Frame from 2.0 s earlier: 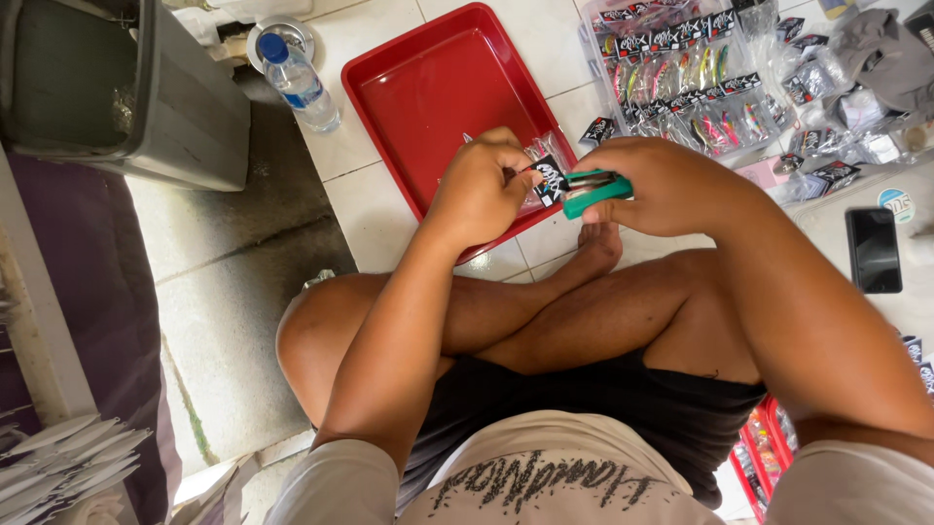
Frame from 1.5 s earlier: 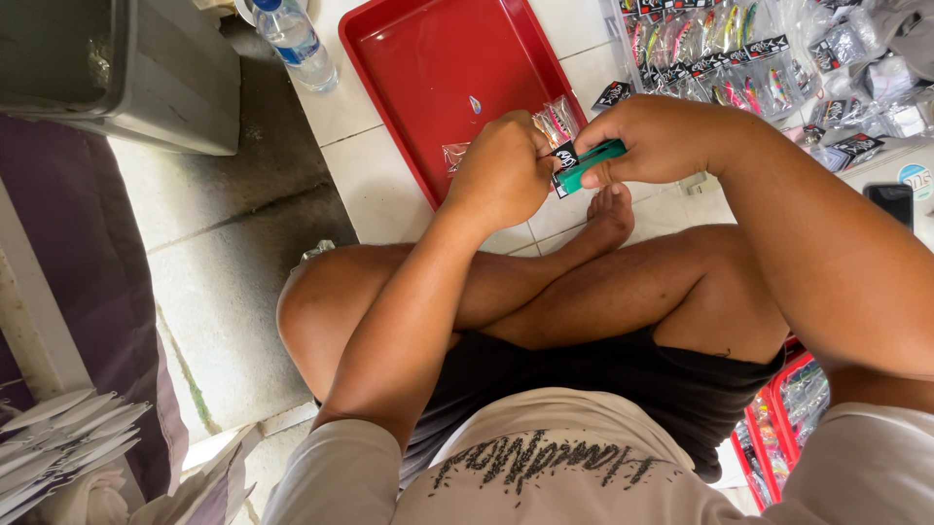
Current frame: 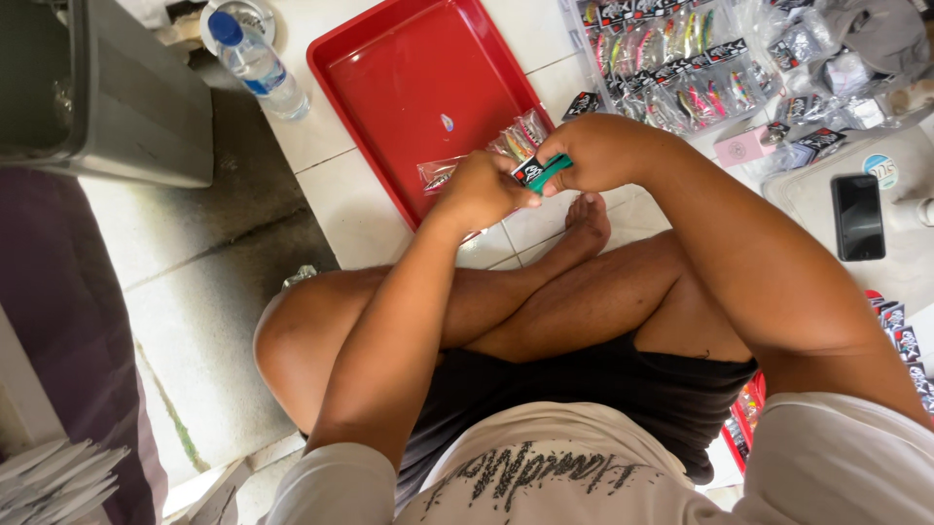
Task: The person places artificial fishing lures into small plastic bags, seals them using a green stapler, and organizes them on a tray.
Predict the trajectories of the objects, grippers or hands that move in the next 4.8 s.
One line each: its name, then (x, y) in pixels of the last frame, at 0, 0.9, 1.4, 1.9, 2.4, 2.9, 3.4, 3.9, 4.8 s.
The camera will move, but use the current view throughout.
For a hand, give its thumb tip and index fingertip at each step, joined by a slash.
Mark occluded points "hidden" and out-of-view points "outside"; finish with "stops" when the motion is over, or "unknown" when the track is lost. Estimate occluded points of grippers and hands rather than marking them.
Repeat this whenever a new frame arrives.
green stapler: (549, 174) (612, 66) outside (654, 2) (569, 106) (578, 146) (593, 120) (654, 43) (584, 79)
bagged lure with black header card: (525, 165) (563, 65) outside hidden hidden hidden hidden hidden hidden
clear bag with fishing lure: (439, 175) (439, 175) (439, 175) (439, 175) (439, 175) (450, 171) (455, 173) (466, 146) (497, 140)
black header card: hidden hidden hidden hidden hidden hidden hidden (604, 65) (533, 105)
left hand: (533, 205)/(525, 188) (478, 127)/(477, 116) (492, 129)/(496, 118) (482, 115)/(486, 108) (449, 168)/(456, 162) (444, 176)/(448, 173) (454, 177)/(463, 166) (475, 134)/(490, 133) (541, 131)/(521, 102)
right hand: (545, 197)/(543, 181) (573, 85)/(589, 80) outside (637, 17)/(640, 18) (587, 123)/(575, 115) (592, 167)/(588, 144) (604, 141)/(603, 123) (606, 70)/(631, 58) (544, 98)/(564, 87)

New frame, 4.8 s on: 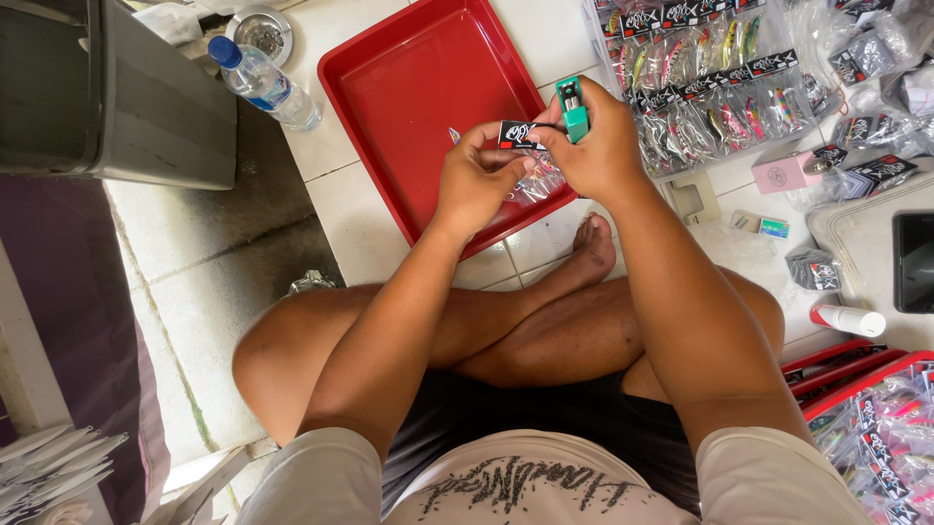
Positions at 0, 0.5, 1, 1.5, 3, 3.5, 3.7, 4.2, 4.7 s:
green stapler: (574, 112) (559, 120) (558, 121) (561, 121) (532, 183) (532, 175) (530, 176) (551, 128) (668, 37)
clear bag with fishing lure: (506, 157) (492, 155) (492, 156) (494, 158) (513, 157) (513, 155) (518, 157) (479, 161) (616, 60)
black header card: (522, 136) (486, 115) (490, 116) (493, 120) (514, 175) (511, 170) (513, 174) (482, 117) (635, 29)
left hand: (532, 161)/(515, 130) (486, 123)/(491, 128) (491, 124)/(495, 127) (492, 126)/(496, 133) (496, 185)/(501, 180) (510, 204)/(503, 190) (513, 201)/(508, 192) (497, 131)/(492, 124) (475, 135)/(479, 129)
right hand: (531, 131)/(552, 120) (510, 148)/(535, 134) (509, 147)/(532, 134) (513, 142)/(537, 131) (524, 203)/(520, 170) (527, 195)/(521, 168) (525, 198)/(523, 174) (522, 160)/(536, 137) (626, 53)/(628, 48)

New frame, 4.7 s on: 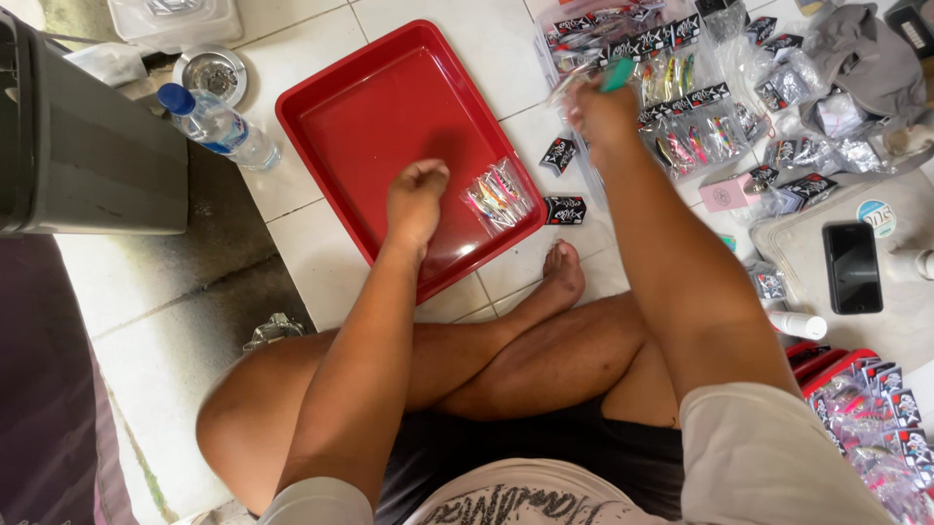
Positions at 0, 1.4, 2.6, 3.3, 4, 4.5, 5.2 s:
green stapler: (617, 74) (535, 172) (560, 198) (586, 130) (538, 149) (531, 153) (531, 155)
clear bag with pink fishing lure: hidden (498, 197) (460, 164) (493, 182) (491, 201) (478, 195) (478, 198)
black header card: hidden hidden hidden (539, 140) (488, 167) (474, 159) (475, 161)
left hand: (442, 170)/(445, 164) (500, 221)/(494, 171) (473, 170)/(470, 164) (496, 185)/(495, 178) (487, 173)/(490, 170) (475, 167)/(478, 165) (473, 166)/(479, 165)
right hand: (580, 89)/(582, 84) (525, 188)/(524, 178) (572, 214)/(574, 195) (543, 149)/(561, 130) (491, 178)/(518, 150) (491, 180)/(515, 162) (491, 182)/(513, 164)

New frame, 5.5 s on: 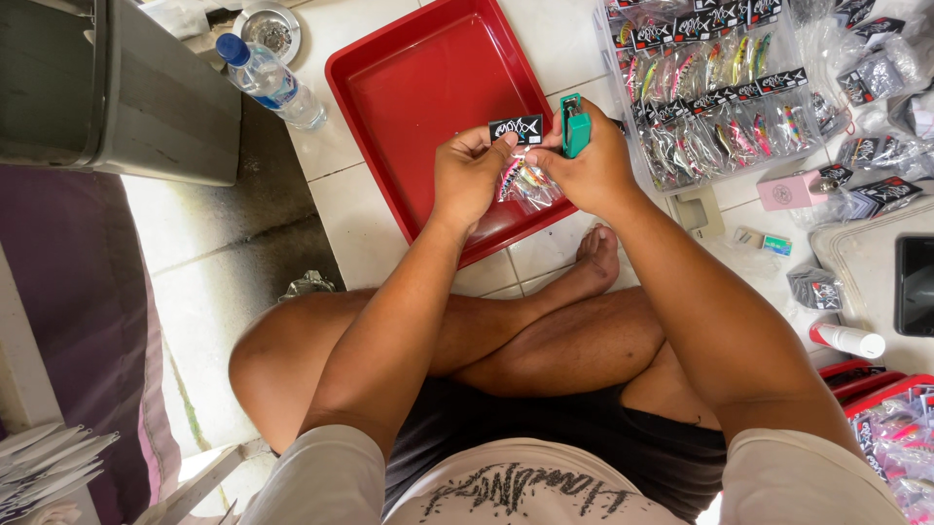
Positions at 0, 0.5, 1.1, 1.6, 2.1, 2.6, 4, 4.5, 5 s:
green stapler: (575, 127) (591, 119) (546, 185) (543, 191) (535, 188) (551, 148) (613, 180) (669, 79) (654, 106)
black header card: (515, 130) (527, 131) (527, 173) (527, 181) (518, 180) (512, 139) hidden hidden hidden
black header card: hidden hidden hidden hidden hidden hidden hidden (629, 89) (607, 113)
left hand: (514, 136)/(518, 137) (521, 139)/(521, 140) (512, 182)/(515, 178) (513, 193)/(514, 189) (516, 209)/(512, 198) (537, 151)/(530, 141) (520, 206)/(533, 196) (518, 187)/(522, 192) (502, 148)/(515, 149)
right hand: (531, 153)/(555, 136) (543, 137)/(568, 129) (538, 206)/(538, 171) (535, 214)/(536, 184) (535, 208)/(533, 182) (516, 178)/(531, 153) (619, 197)/(623, 172) (620, 111)/(666, 79) (601, 129)/(631, 110)

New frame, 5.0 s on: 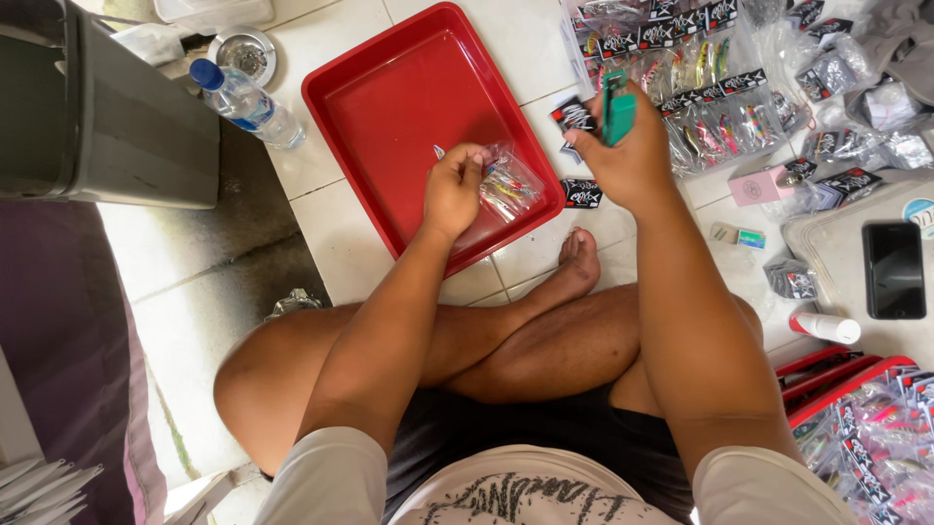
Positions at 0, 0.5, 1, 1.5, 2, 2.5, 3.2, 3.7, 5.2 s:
green stapler: (617, 109) (588, 99) (569, 111) (554, 121) (554, 122) (559, 119) (561, 120) (565, 118) (523, 180)
clear bag with fishing lure: (496, 168) (510, 151) (515, 165) (497, 157) (495, 156) (500, 162) (504, 164) (507, 167) (495, 165)
black header card: (574, 118) (532, 105) (521, 132) (490, 118) (489, 117) (495, 122) (503, 124) (505, 128) (505, 172)
left hand: (477, 156)/(489, 158) (498, 147)/(496, 119) (514, 151)/(518, 132) (487, 126)/(494, 132) (484, 123)/(491, 130) (492, 129)/(498, 137) (499, 132)/(506, 135) (502, 134)/(508, 141) (499, 200)/(493, 192)
right hand: (569, 134)/(596, 115) (542, 121)/(562, 105) (534, 138)/(553, 119) (511, 148)/(531, 134) (514, 147)/(532, 134) (513, 142)/(529, 126) (513, 142)/(535, 131) (520, 139)/(538, 129) (520, 204)/(514, 172)

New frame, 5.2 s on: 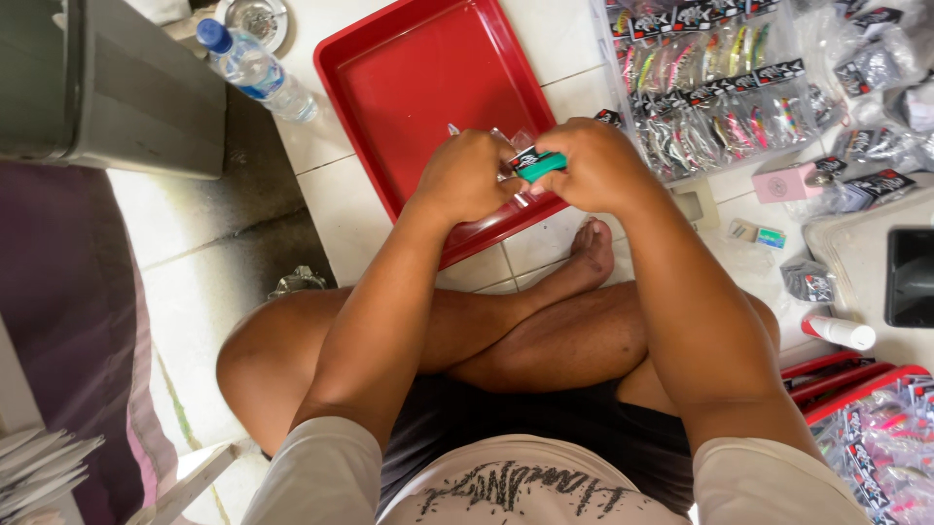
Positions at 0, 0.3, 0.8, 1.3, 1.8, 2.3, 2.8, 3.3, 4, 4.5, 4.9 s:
green stapler: (541, 166) (532, 163) (550, 126) (584, 101) (781, 0) (620, 145) (592, 168) (650, 86) (651, 94) (626, 98) (601, 107)
clear bag with fishing lure: (514, 149) (508, 142) (501, 152) (530, 122) (709, 20) hidden hidden hidden hidden hidden hidden
black header card: (524, 157) (516, 154) (504, 108) (524, 76) outside hidden hidden hidden hidden hidden hidden
clear bag with yellow fishing lure: hidden hidden hidden hidden hidden (510, 162) (508, 166) (510, 138) (550, 132) (550, 145) (533, 147)
black header card: hidden hidden hidden hidden hidden hidden hidden (611, 116) (583, 94) (564, 112) (542, 97)
left hand: (517, 187)/(511, 178) (510, 183)/(509, 171) (515, 118)/(512, 117) (512, 121)/(507, 107) (502, 132)/(504, 122) (499, 177)/(524, 171) (484, 181)/(500, 157) (499, 138)/(507, 135) (561, 140)/(560, 138) (561, 131)/(560, 116) (534, 105)/(535, 104)
right hand: (537, 192)/(533, 158) (530, 181)/(529, 150) (510, 153)/(527, 140) (541, 125)/(555, 118) (721, 10)/(717, 9) (640, 152)/(631, 148) (602, 189)/(603, 164) (612, 118)/(627, 105) (588, 102)/(603, 95) (569, 115)/(601, 100) (543, 123)/(577, 103)

